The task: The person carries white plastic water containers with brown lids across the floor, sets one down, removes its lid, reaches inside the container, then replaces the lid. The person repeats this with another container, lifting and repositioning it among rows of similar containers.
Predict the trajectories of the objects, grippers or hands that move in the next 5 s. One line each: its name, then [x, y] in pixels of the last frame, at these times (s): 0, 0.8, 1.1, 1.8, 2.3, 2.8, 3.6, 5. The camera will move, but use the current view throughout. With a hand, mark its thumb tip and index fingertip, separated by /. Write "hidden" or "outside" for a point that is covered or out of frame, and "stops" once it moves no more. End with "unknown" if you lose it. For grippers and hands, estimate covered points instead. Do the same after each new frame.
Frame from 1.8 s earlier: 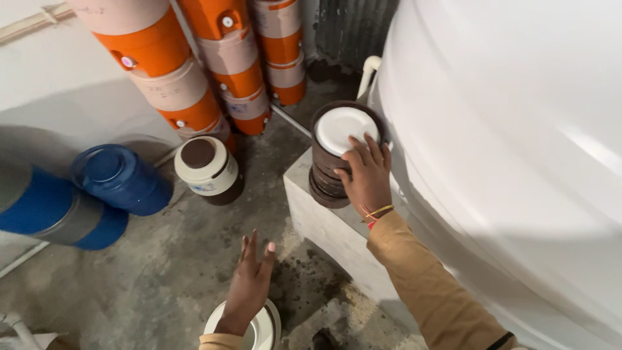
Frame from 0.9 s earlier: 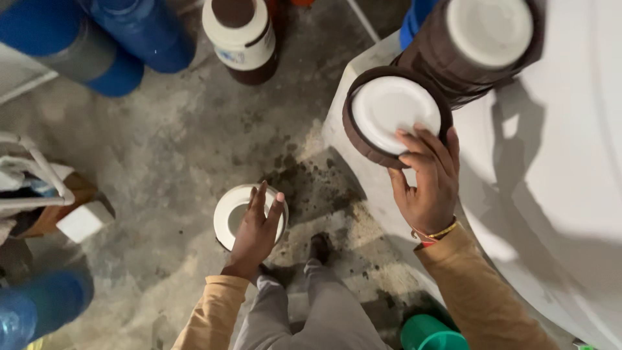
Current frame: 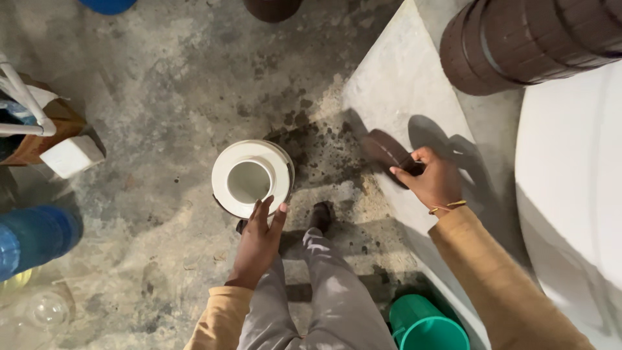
brown ribbed lid: [388, 156] [423, 38] [384, 90] [333, 188] [373, 172] [332, 197] [297, 191] [296, 198]
white water container with brown handle: [253, 180] [253, 180] [253, 180] [253, 180] [253, 180] [242, 195] [238, 240] [250, 224]
left hand: [283, 209]/[271, 197] [258, 230]/[259, 227] [237, 248]/[239, 244] [244, 248]/[242, 235] [264, 210]/[260, 197] [243, 226]/[249, 218] [242, 238]/[236, 227] [232, 234]/[199, 221]
right hand: [390, 164]/[409, 156] [429, 84]/[428, 48] [384, 107]/[390, 92] [335, 184]/[348, 171] [379, 180]/[388, 180] [342, 212]/[340, 211] [312, 197]/[307, 190] [310, 201]/[310, 191]

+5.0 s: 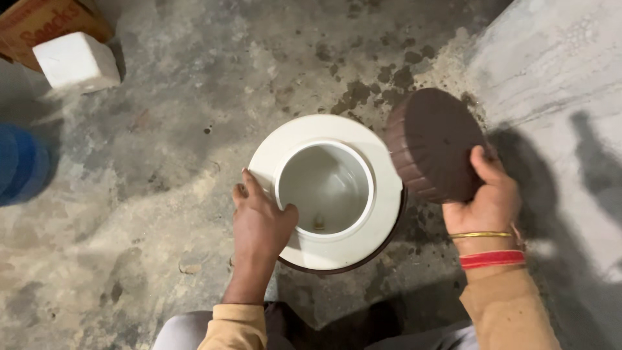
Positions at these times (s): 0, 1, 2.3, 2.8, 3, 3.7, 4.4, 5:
brown ribbed lid: [437, 145] [347, 138] [336, 159] [338, 159] [338, 160] [338, 159] [349, 177] [355, 180]
white water container with brown handle: [326, 192] [319, 177] [331, 171] [331, 170] [334, 168] [338, 167] [352, 181] [343, 188]
left hand: [290, 204]/[238, 168] [346, 214]/[284, 109] [311, 206]/[290, 137] [259, 151]/[260, 131] [263, 142]/[258, 126] [279, 157]/[259, 131] [297, 201]/[273, 181] [304, 149]/[300, 161]
right hand: [478, 146]/[475, 132] [363, 171]/[396, 104] [347, 220]/[368, 120] [347, 218]/[362, 125] [344, 216]/[363, 127] [333, 219]/[336, 146] [341, 231]/[335, 144] [398, 137]/[393, 116]

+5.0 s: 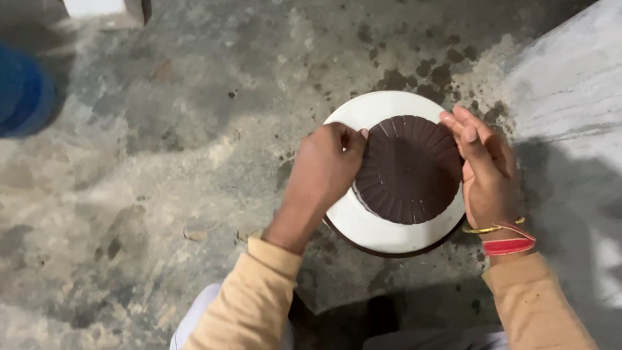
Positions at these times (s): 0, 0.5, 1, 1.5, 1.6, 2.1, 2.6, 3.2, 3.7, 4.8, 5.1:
brown ribbed lid: [408, 169] [396, 171] [389, 170] [400, 171] [396, 171] [396, 170] [399, 171] [398, 170] [397, 170] [411, 163] [411, 169]
left hand: [363, 129]/[351, 141] [363, 120]/[354, 124] [349, 163]/[332, 147] [350, 137]/[340, 132] [350, 137]/[340, 133] [349, 147]/[332, 160] [351, 145]/[338, 143] [324, 181]/[327, 122] [333, 145]/[338, 115] [341, 154]/[310, 124] [354, 187]/[312, 137]
right hand: [469, 132]/[458, 110] [452, 137]/[446, 134] [425, 147]/[434, 133] [370, 200]/[405, 127] [362, 229]/[390, 137] [360, 226]/[404, 134] [360, 232]/[400, 140] [398, 229]/[383, 159] [386, 232]/[402, 138] [394, 216]/[399, 150] [402, 227]/[397, 145]

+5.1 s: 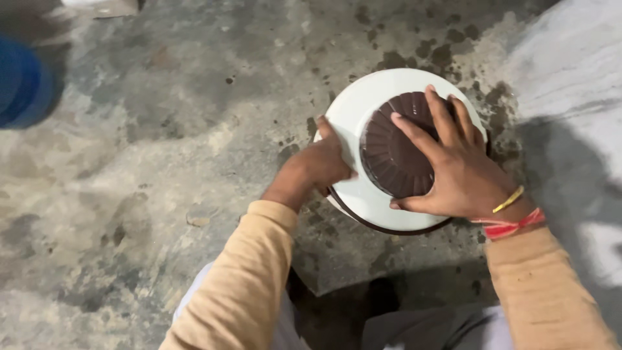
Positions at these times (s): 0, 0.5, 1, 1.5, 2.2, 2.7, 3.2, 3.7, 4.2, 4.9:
brown ribbed lid: [410, 145] [411, 145] [411, 148] [412, 152] [394, 147] [389, 137] [396, 135] [404, 135] [412, 133] [419, 132]
left hand: [354, 167]/[310, 118] [357, 191]/[312, 119] [367, 203]/[308, 117] [367, 207]/[309, 120] [400, 169]/[354, 123] [401, 151]/[373, 107] [350, 107]/[343, 77] [336, 105]/[322, 92] [344, 102]/[330, 90] [353, 88]/[335, 88]
right hand: [402, 204]/[395, 121] [385, 207]/[394, 118] [408, 213]/[367, 152] [399, 210]/[373, 151] [424, 139]/[439, 107] [421, 133]/[437, 106] [365, 198]/[379, 119] [370, 181]/[373, 118] [373, 177]/[385, 113] [399, 212]/[397, 159]

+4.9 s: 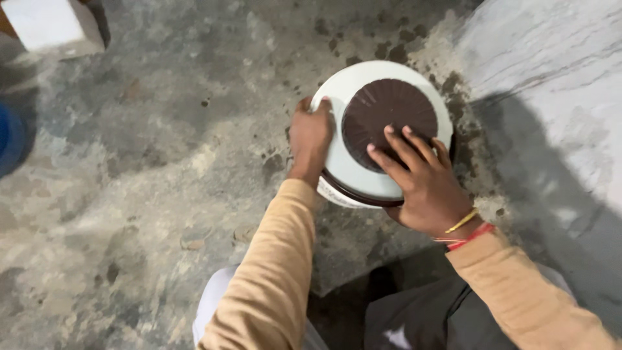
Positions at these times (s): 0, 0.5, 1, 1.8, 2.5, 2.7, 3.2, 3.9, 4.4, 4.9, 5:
brown ribbed lid: [390, 124] [382, 129] [365, 123] [369, 127] [351, 129] stops
white water container with brown handle: [381, 135] [373, 137] [363, 132] [377, 142] [365, 143] [361, 142] [359, 143] [354, 144] stops
left hand: [324, 94]/[308, 96] [292, 111]/[301, 126] [341, 102]/[314, 89] [384, 165]/[391, 102] [388, 148]/[382, 116] [385, 162]/[396, 113] [376, 154]/[355, 89] [303, 88]/[281, 75] [306, 100]/[282, 87] [299, 102]/[281, 92] [297, 105]/[280, 95]
right hand: [385, 198]/[374, 150] [437, 110]/[438, 112] [432, 114]/[413, 133] [387, 120]/[402, 80] [386, 113]/[412, 68] [393, 114]/[403, 76] [386, 119]/[393, 73] [389, 122]/[427, 90] [352, 202]/[319, 120] [335, 185]/[314, 131] [337, 184]/[317, 131]

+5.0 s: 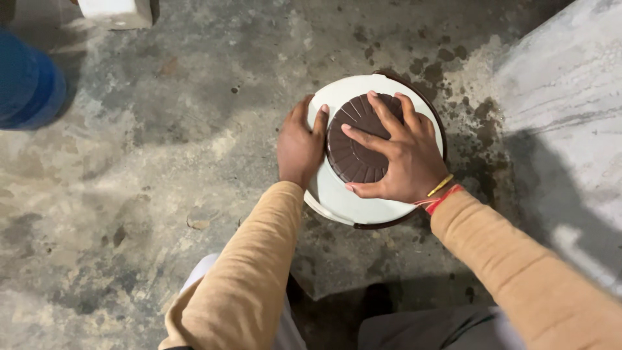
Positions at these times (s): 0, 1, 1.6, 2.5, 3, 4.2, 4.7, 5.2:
brown ribbed lid: [372, 140] [375, 132] [373, 143] [386, 134] [573, 68] hidden hidden outside
white water container with brown handle: [371, 151] [366, 155] [367, 150] [376, 115] outside hidden hidden outside
left hand: [324, 103]/[309, 91] [365, 138]/[325, 115] [385, 156]/[362, 106] [329, 239]/[330, 216] [368, 54]/[400, 5] unknown
right hand: [350, 188]/[340, 131] [381, 208]/[389, 182] [409, 137]/[409, 140] [377, 85]/[379, 106] outside unknown

